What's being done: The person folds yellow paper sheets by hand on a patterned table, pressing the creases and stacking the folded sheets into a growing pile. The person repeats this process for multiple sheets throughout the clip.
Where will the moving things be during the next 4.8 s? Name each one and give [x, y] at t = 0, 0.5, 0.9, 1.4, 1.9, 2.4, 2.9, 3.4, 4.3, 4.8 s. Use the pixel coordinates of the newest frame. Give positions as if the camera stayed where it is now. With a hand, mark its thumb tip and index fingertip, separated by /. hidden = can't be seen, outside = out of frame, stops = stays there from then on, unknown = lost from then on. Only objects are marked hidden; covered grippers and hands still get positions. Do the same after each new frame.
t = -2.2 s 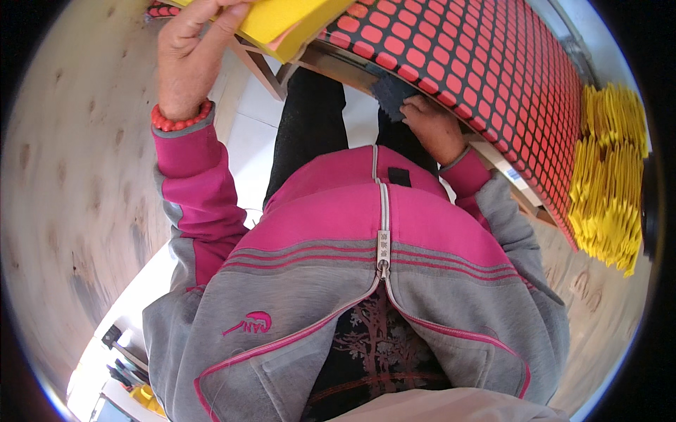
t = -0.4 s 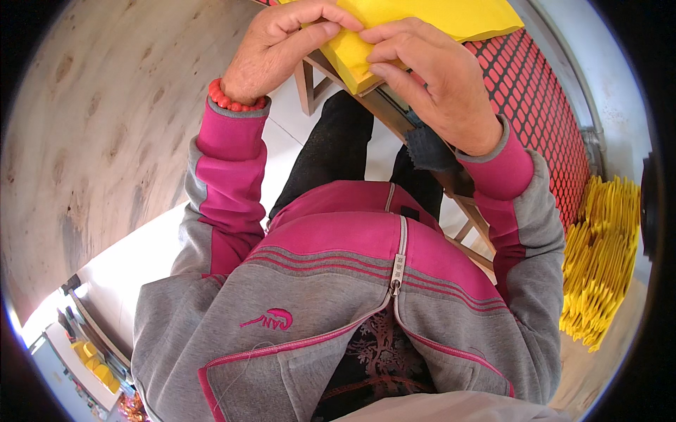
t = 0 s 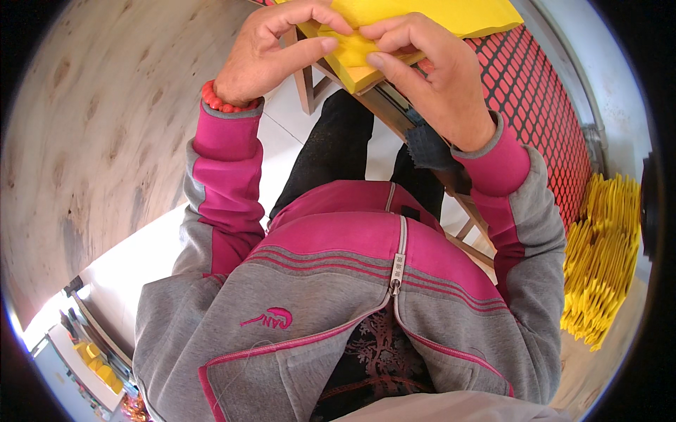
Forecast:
bunch of yellow paper sheets: [391, 11] [385, 10] [385, 10] [375, 11] [370, 15] [364, 18] [371, 16] [364, 20] stops
left hand: [331, 42]/[342, 34] [323, 41]/[342, 31] [335, 50]/[344, 34] [311, 42]/[321, 22] [325, 38]/[333, 32] [320, 31]/[325, 25] [331, 39]/[335, 24] [341, 27]/[334, 32] [338, 34]/[334, 31] [336, 45]/[340, 24]
right hand: [378, 59]/[383, 52] [377, 55]/[387, 50] [374, 60]/[387, 51] [376, 60]/[384, 53] [376, 55]/[383, 38] [380, 53]/[393, 43] [385, 47]/[402, 34] [375, 61]/[386, 46] [379, 44]/[391, 36] [372, 46]/[387, 37]

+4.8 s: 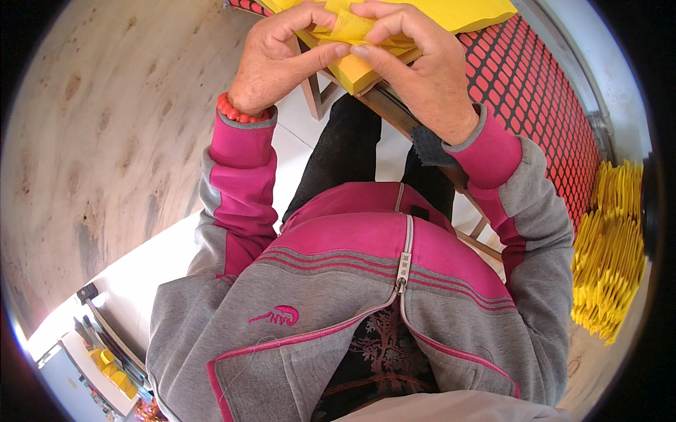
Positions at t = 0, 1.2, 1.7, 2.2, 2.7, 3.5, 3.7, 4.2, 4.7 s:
bunch of yellow paper sheets: [352, 22] [353, 22] [332, 29] [346, 13] [386, 16] [378, 11] [370, 12] [356, 23] [355, 24]
left hand: [333, 49]/[335, 29] [333, 56]/[335, 38] [317, 29]/[319, 19] [309, 11]/[301, 6] [317, 36]/[335, 36] [323, 32]/[338, 34] [326, 46]/[338, 38] [334, 47]/[329, 45] [328, 40]/[322, 38]
right hand: [365, 48]/[379, 38] [363, 55]/[375, 46] [417, 164]/[429, 148] [436, 163]/[439, 154] [422, 186]/[427, 175] [374, 65]/[364, 54] [374, 62]/[370, 52] [373, 60]/[383, 45] [369, 65]/[371, 53]

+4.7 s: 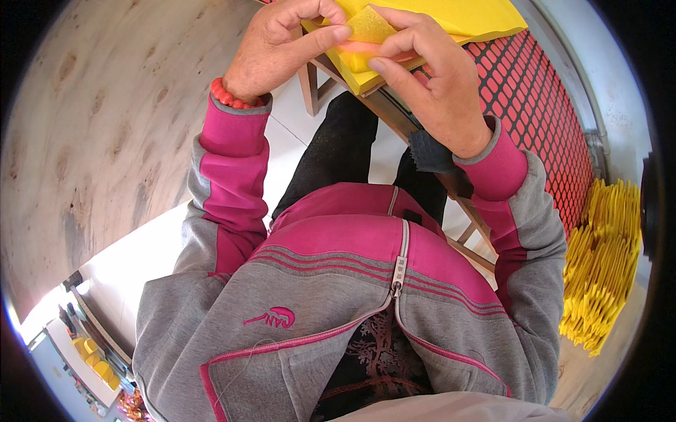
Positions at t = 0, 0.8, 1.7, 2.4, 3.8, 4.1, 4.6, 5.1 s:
bunch of yellow paper sheets: [370, 23] [367, 26] [373, 20] [372, 24] [373, 23] [350, 38] [360, 27] [395, 20]
left hand: [339, 36]/[333, 34] [339, 55]/[340, 38] [335, 33]/[341, 29] [335, 60]/[342, 42] [340, 51]/[345, 42] [317, 18]/[322, 8] [321, 4]/outside [327, 29]/[346, 31]
right hand: [380, 66]/[383, 54] [380, 66]/[391, 53] [382, 67]/[392, 55] [381, 67]/[396, 59] [388, 65]/[404, 52] [397, 186]/[399, 176] [433, 164]/[437, 156] [418, 158]/[423, 146]

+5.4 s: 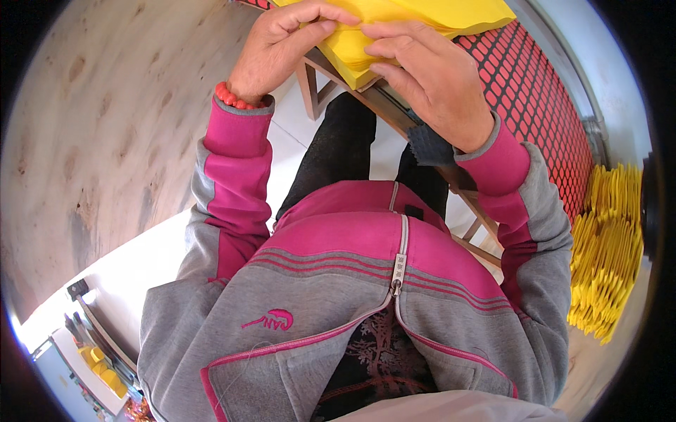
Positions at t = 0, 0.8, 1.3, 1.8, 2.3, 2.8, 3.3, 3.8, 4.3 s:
bunch of yellow paper sheets: [380, 13] [367, 18] [357, 20] [364, 22] [367, 23] [367, 24] [364, 23] [366, 24] [358, 44]
left hand: [325, 29]/[342, 26] [337, 47]/[337, 39] [324, 28]/[324, 24] [338, 37]/[332, 34] [334, 34]/[331, 31] [338, 33]/[332, 31] [322, 34]/[322, 33] [323, 53]/[335, 42] [330, 46]/[340, 37]
right hand: [378, 62]/[377, 46] [381, 56]/[381, 47] [379, 60]/[384, 47] [381, 57]/[391, 41] [380, 59]/[387, 50] [383, 59]/[391, 45] [379, 60]/[390, 49] [382, 62]/[393, 53] [397, 145]/[402, 134]

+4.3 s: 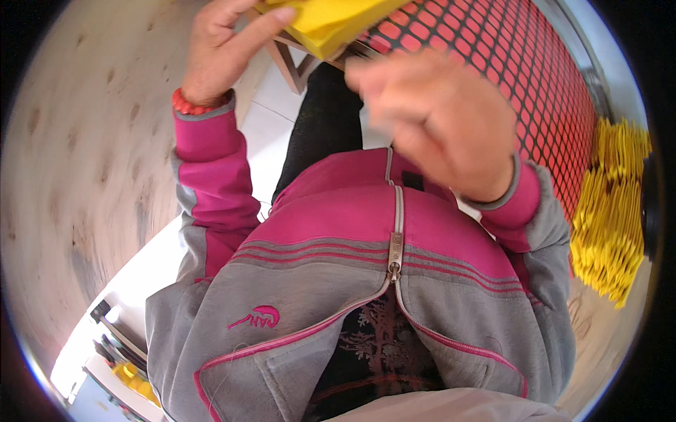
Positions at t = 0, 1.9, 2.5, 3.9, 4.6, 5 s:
bunch of yellow paper sheets: [317, 8] outside outside outside stops
left hand: [285, 18]/[295, 5] [291, 14]/[291, 9] [278, 11]/[281, 5] [279, 1]/outside [283, 2]/outside [284, 16]/[284, 15]
right hand: [380, 116]/[383, 103] [345, 14]/[344, 0] [347, 19]/[350, 3] [343, 19]/[348, 6] [345, 19]/[346, 1] [347, 22]/[352, 6]

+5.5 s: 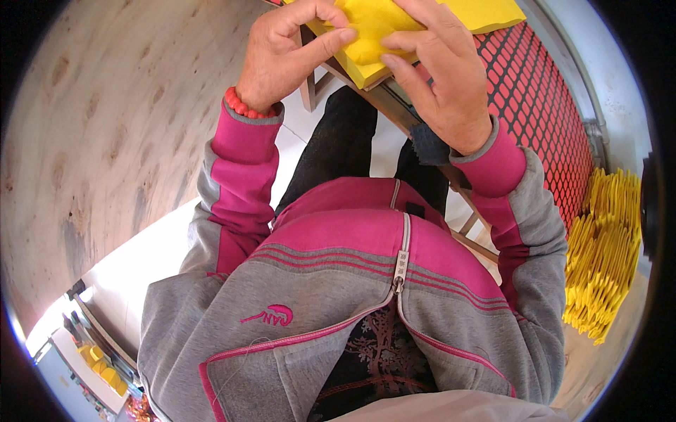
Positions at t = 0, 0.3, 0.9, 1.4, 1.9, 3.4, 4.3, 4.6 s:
bunch of yellow paper sheets: [374, 18] [373, 17] [377, 14] [360, 33] [370, 19] stops
left hand: [342, 34]/[341, 32] [344, 35]/[336, 35] [341, 30]/[337, 25] [319, 12]/[318, 2] [320, 11]/[313, 0] [345, 28]/[341, 29] [347, 34]/[342, 32] [350, 40]/[346, 30]
right hand: [393, 57]/[400, 43] [394, 59]/[401, 49] [393, 56]/[406, 47] [408, 168]/[412, 152] [434, 158]/[439, 151] [392, 60]/[404, 47] stops

